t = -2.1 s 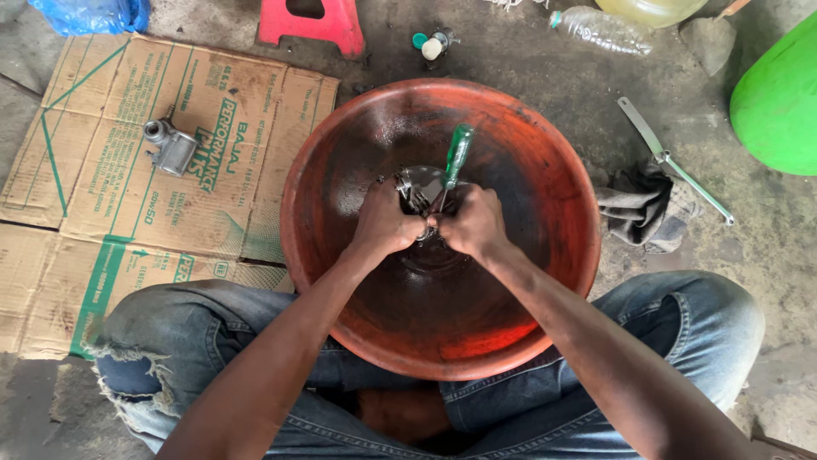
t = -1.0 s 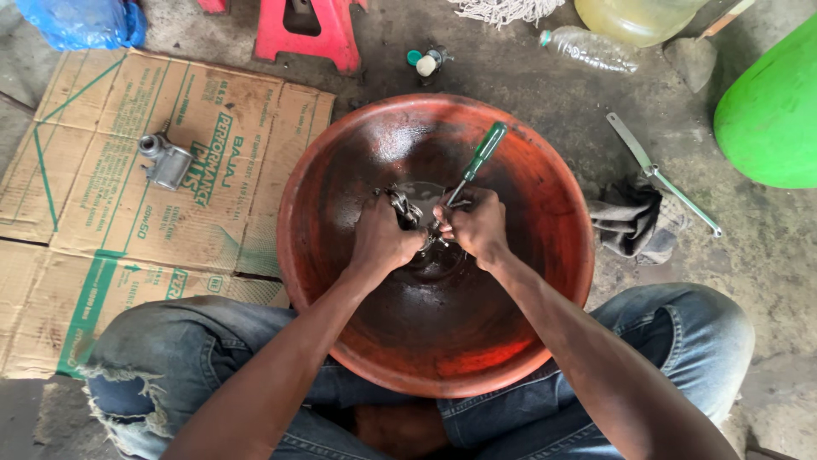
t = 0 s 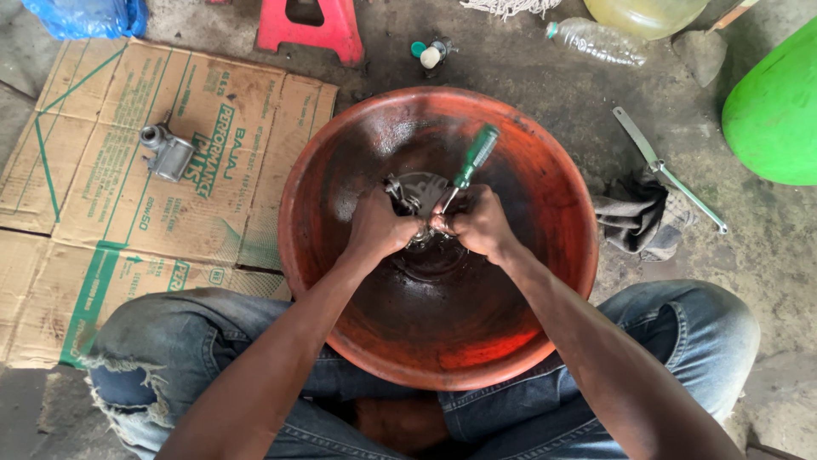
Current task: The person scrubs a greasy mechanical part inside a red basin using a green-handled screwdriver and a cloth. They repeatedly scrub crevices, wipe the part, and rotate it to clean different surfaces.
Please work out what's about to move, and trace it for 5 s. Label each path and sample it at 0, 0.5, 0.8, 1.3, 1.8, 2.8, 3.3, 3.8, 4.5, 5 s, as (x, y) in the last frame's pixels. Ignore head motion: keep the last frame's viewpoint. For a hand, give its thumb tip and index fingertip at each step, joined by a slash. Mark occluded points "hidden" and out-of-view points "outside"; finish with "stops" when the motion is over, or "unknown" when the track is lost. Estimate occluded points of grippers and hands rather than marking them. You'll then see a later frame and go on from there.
greasy metal carburetor: (407, 207) (405, 209) (406, 211) (408, 209) (408, 208) (399, 211) (405, 213) (407, 212) (416, 212) (426, 208)
green-handled screwdriver: (468, 166) (472, 198) (481, 199) (485, 193) (486, 192) (437, 127) hidden hidden hidden hidden
small dark scrubbing cloth: hidden (456, 196) (456, 196) (456, 196) (456, 196) hidden hidden (454, 190) (444, 231) (454, 216)
left hand: (426, 223)/(408, 207) (414, 220)/(408, 204) (418, 221)/(410, 200) (423, 217)/(393, 196) (423, 214)/(400, 197) (412, 234)/(410, 204) (412, 236)/(409, 197) (402, 246)/(398, 183) (431, 255)/(384, 161) (425, 253)/(405, 161)
right hand: (438, 220)/(436, 216) (447, 236)/(435, 222) (451, 230)/(441, 218) (453, 221)/(445, 216) (439, 222)/(444, 222) (442, 182)/(449, 165) (463, 202)/(463, 205) (454, 196)/(467, 186) (443, 229)/(452, 214) (451, 209)/(453, 192)

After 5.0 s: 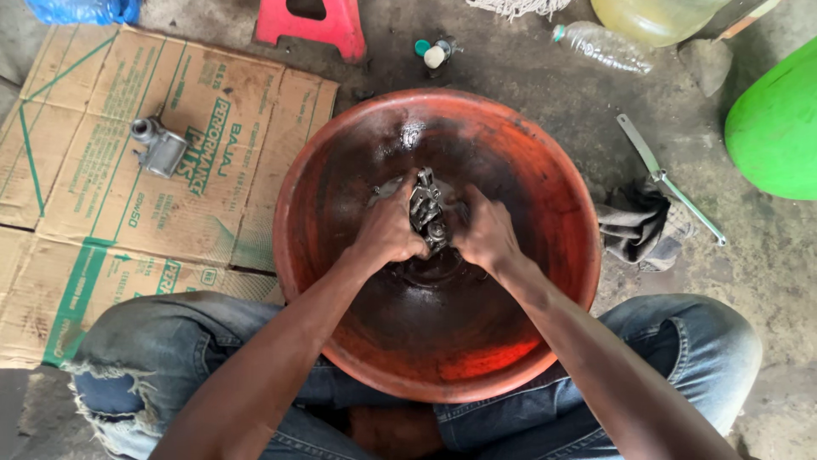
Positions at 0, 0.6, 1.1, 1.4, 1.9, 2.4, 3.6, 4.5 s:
greasy metal carburetor: (428, 211) (431, 217) (418, 204) (423, 205) (420, 202) (415, 200) (407, 195) (403, 186)
small dark scrubbing cloth: (456, 220) (455, 221) (454, 221) (453, 219) (445, 229) (440, 222) (433, 185) (441, 226)
left hand: (426, 257)/(408, 163) (428, 279)/(412, 179) (441, 242)/(421, 188) (439, 252)/(429, 188) (440, 253)/(427, 180) (424, 249)/(411, 159) (426, 229)/(405, 162) (386, 180)/(402, 171)
right hand: (453, 212)/(456, 195) (449, 197)/(437, 183) (464, 222)/(448, 215) (466, 223)/(445, 211) (464, 242)/(437, 219) (464, 231)/(441, 206) (427, 191)/(438, 169) (437, 214)/(442, 195)

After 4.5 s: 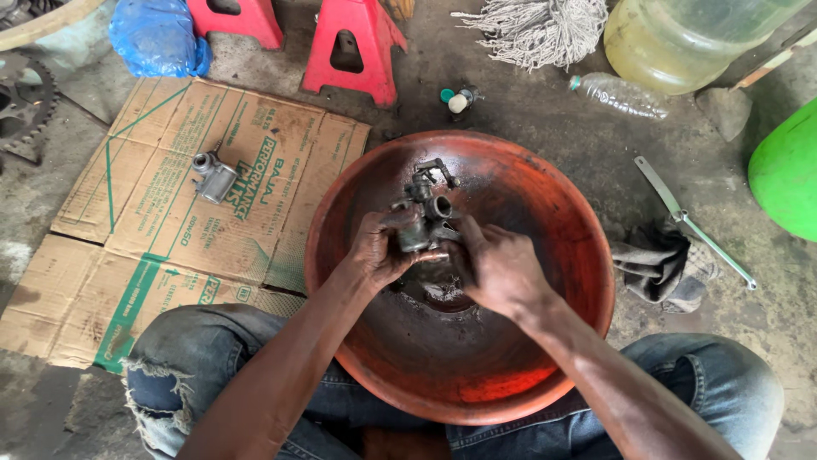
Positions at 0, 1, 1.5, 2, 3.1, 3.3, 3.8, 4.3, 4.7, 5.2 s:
small dark scrubbing cloth: (460, 256) (441, 242) (432, 236) (432, 237) (460, 228) (447, 216) (453, 216) (453, 216) (468, 223) (486, 232)
left hand: (409, 211)/(426, 204) (392, 200)/(413, 187) (410, 196)/(426, 201) (418, 203)/(424, 206) (409, 191)/(438, 203) (398, 192)/(424, 199) (395, 187)/(423, 200) (398, 190)/(426, 192) (392, 186)/(432, 188) (393, 194)/(428, 191)
right hand: (456, 244)/(461, 227) (460, 239)/(454, 200) (430, 224)/(434, 210) (439, 261)/(441, 215) (466, 233)/(466, 212) (462, 260)/(449, 221) (469, 238)/(466, 205) (474, 229)/(466, 208) (489, 251)/(468, 210) (463, 260)/(459, 255)

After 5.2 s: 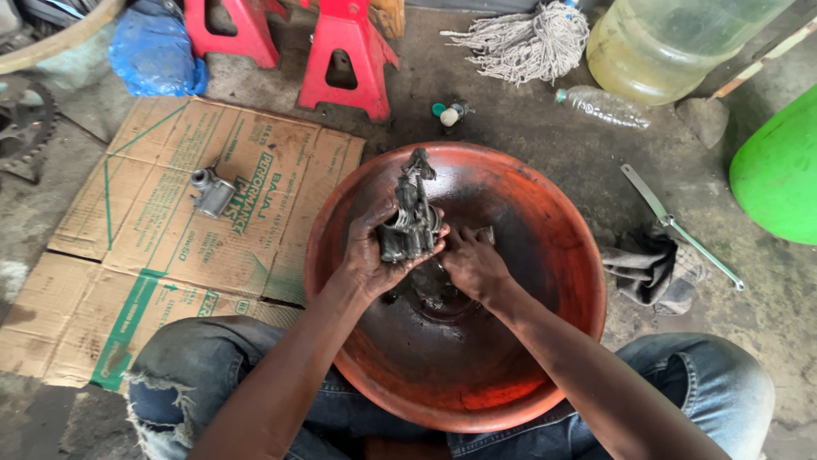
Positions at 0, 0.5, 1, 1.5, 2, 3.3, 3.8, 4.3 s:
greasy metal carburetor: (411, 220) (411, 223) (404, 214) (413, 218) (421, 221) (431, 221) (442, 235) (433, 231)
green-handled screwdriver: (400, 289) (425, 284) (533, 184) (486, 191) (502, 181) (521, 167) (516, 214) (493, 202)
left hand: (389, 203)/(423, 200) (375, 207)/(426, 203) (385, 193)/(412, 197) (403, 199)/(420, 204) (411, 206)/(435, 208) (420, 227)/(425, 211) (437, 237)/(442, 223) (421, 220)/(438, 208)
right hand: (458, 267)/(454, 262) (448, 250)/(446, 253) (484, 214)/(494, 204) (461, 235)/(449, 222) (456, 218)/(462, 209) (465, 213)/(466, 209) (476, 214)/(471, 215) (460, 236)/(466, 221)

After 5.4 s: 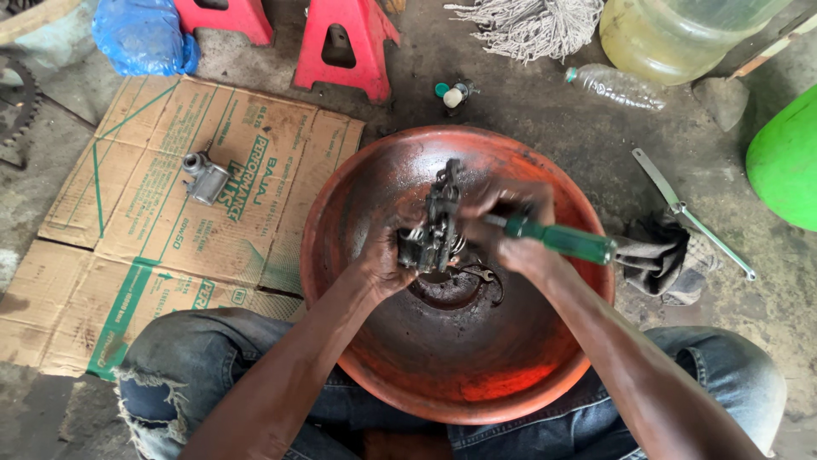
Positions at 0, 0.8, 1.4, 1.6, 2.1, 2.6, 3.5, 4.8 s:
greasy metal carburetor: (437, 226) (435, 216) (438, 215) (432, 217) (436, 214) (430, 208) (434, 211) (438, 223)
green-handled screwdriver: (539, 234) (540, 249) (548, 230) (543, 244) (542, 242) (551, 237) (560, 255) (563, 240)
left hand: (415, 217)/(445, 210) (430, 220)/(435, 208) (433, 229)/(432, 212) (439, 236)/(433, 205) (439, 233)/(433, 211) (445, 238)/(431, 200) (443, 248)/(428, 208) (440, 243)/(433, 229)
right hand: (463, 213)/(468, 207) (468, 219)/(479, 216) (466, 203)/(482, 207) (463, 221)/(468, 212) (462, 211)/(476, 213) (470, 232)/(483, 225) (471, 237)/(483, 235) (476, 226)/(493, 230)

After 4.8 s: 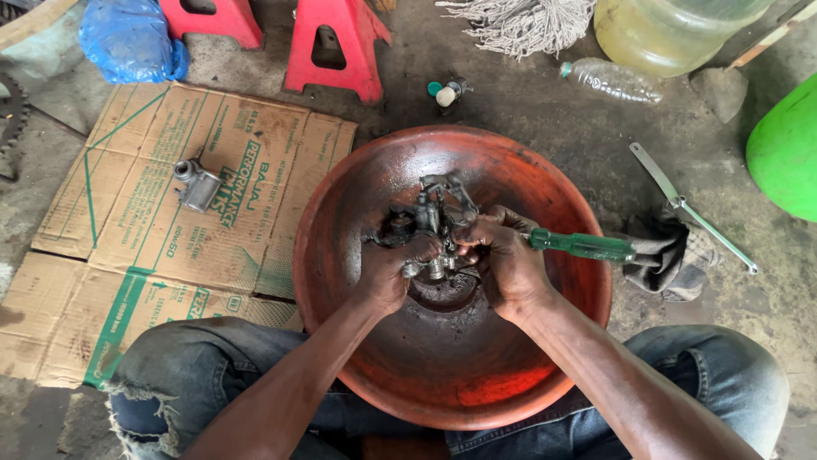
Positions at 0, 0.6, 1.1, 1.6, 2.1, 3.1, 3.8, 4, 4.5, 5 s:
green-handled screwdriver: (555, 241) (557, 244) (555, 241) (567, 246) (542, 289) (525, 213) (539, 180) (544, 170) (554, 146) (517, 208)
left hand: (433, 247)/(426, 232) (415, 221)/(412, 213) (429, 231)/(422, 215) (403, 217)/(410, 196) (422, 227)/(425, 213) (428, 234)/(426, 213) (458, 268)/(430, 219) (458, 266)/(428, 211) (444, 249)/(415, 200) (450, 251)/(434, 213)
right hand: (467, 229)/(485, 233) (472, 234)/(488, 232) (456, 242)/(480, 233) (478, 229)/(490, 226) (458, 229)/(471, 228) (451, 267)/(461, 265) (448, 288)/(447, 267) (459, 274)/(468, 252) (501, 205)/(500, 191) (454, 232)/(462, 224)

